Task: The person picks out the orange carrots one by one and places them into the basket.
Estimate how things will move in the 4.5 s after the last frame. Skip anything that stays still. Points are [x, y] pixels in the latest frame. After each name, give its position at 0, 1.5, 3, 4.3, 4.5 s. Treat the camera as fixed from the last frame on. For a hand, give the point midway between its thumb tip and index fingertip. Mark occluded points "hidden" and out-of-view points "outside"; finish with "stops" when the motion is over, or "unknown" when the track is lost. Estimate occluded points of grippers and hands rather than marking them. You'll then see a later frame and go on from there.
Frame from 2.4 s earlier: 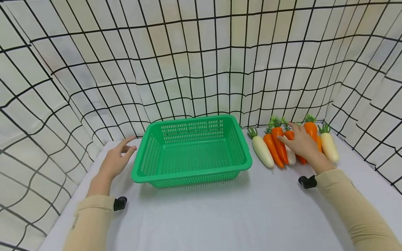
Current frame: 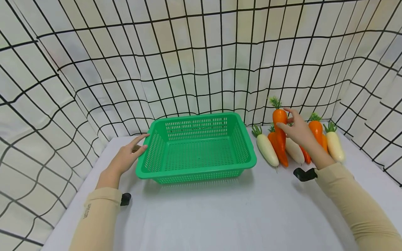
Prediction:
orange toy carrot: [281, 128] [215, 123] [184, 131] [177, 150] [177, 152]
right hand: [272, 114] [204, 108] [174, 119] [167, 139] [168, 141]

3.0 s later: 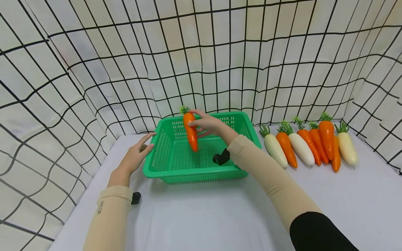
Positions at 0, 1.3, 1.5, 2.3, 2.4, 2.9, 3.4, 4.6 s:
orange toy carrot: [191, 130] [184, 149] [184, 151] stops
right hand: [181, 117] [174, 138] [174, 140] [178, 137] [178, 135] [187, 122] [215, 120] [272, 132]

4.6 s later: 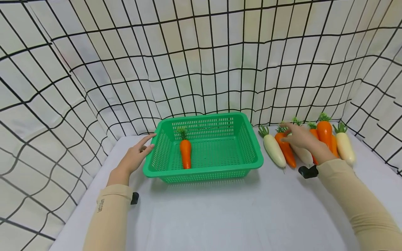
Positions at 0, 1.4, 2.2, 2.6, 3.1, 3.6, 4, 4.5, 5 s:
orange toy carrot: [286, 149] [286, 147] [286, 142] [288, 130] [271, 120] [249, 119] [234, 120] [221, 119] [208, 126]
right hand: [271, 132] [268, 132] [272, 123] [276, 111] [260, 100] [237, 100] [221, 101] [206, 102] [194, 110]

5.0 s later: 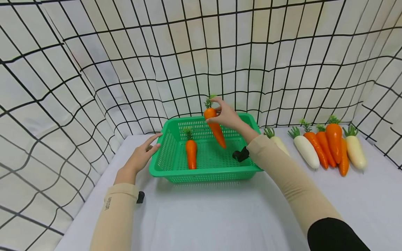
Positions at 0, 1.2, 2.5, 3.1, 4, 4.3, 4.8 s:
orange toy carrot: [215, 127] [209, 147] [207, 152] stops
right hand: [200, 110] [196, 134] [204, 135] [227, 123] [296, 126] [317, 125] [327, 127]

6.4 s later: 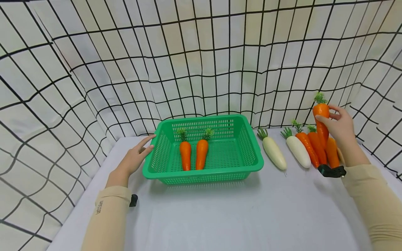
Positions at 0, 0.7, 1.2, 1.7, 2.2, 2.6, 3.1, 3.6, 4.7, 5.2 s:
orange toy carrot: [322, 123] [293, 120] [259, 118] [241, 113] [225, 113] [212, 122] [211, 135] [215, 149] [218, 153] [218, 153]
right hand: [314, 108] [282, 104] [249, 103] [232, 99] [217, 101] [204, 109] [199, 123] [203, 138] [209, 138] [231, 124]

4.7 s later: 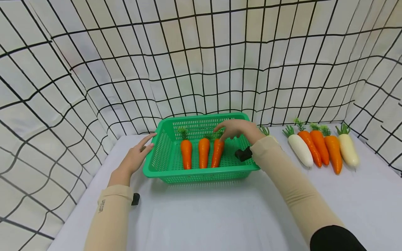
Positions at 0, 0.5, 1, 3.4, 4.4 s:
orange toy carrot: [310, 146] [310, 146] [310, 146] [313, 141] [286, 125]
right hand: [209, 137] [232, 123] [267, 124] [303, 130] [279, 112]

